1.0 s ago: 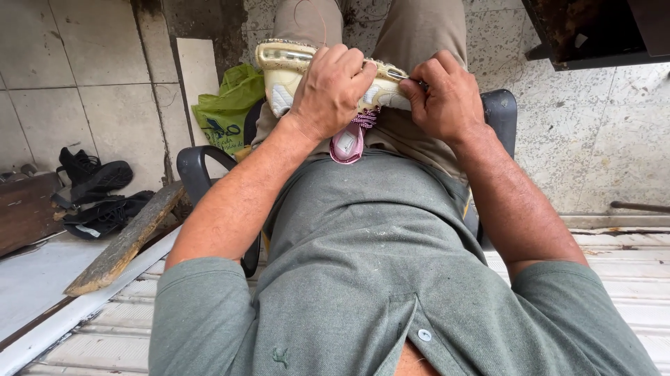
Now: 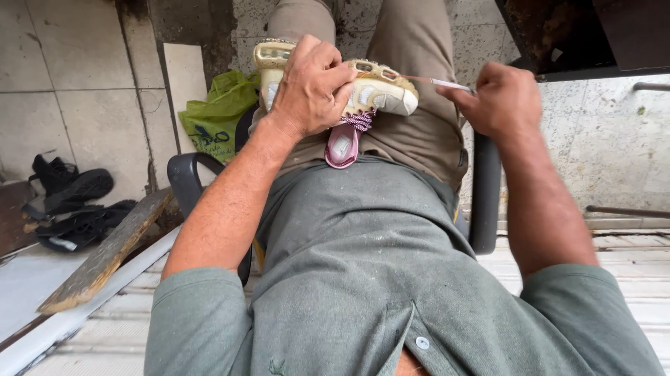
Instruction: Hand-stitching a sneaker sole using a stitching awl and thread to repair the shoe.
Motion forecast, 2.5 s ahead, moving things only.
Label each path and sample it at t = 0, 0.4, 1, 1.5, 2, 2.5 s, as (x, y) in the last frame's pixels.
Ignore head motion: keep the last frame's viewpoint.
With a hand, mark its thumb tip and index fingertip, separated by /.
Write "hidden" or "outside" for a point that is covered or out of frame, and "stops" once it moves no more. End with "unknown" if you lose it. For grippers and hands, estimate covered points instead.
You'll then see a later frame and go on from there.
cream sneaker with pink laces: (337, 89) (338, 85) (326, 46) (355, 52) (364, 59) (366, 58)
orange-handled stitching awl: (471, 91) (581, 134) (488, 150) (428, 102) (419, 82) (443, 122)
thin brown stitching thread: (417, 78) (454, 95) (417, 79) (382, 64) (397, 66) (397, 122)
left hand: (352, 78)/(342, 81) (352, 86)/(361, 61) (351, 89)/(373, 48) (364, 64)/(306, 28) (365, 68)/(352, 39) (374, 77)/(351, 45)
right hand: (438, 88)/(481, 100) (546, 140)/(570, 143) (457, 150)/(454, 141) (399, 82)/(406, 93) (395, 88)/(398, 63) (413, 104)/(425, 92)

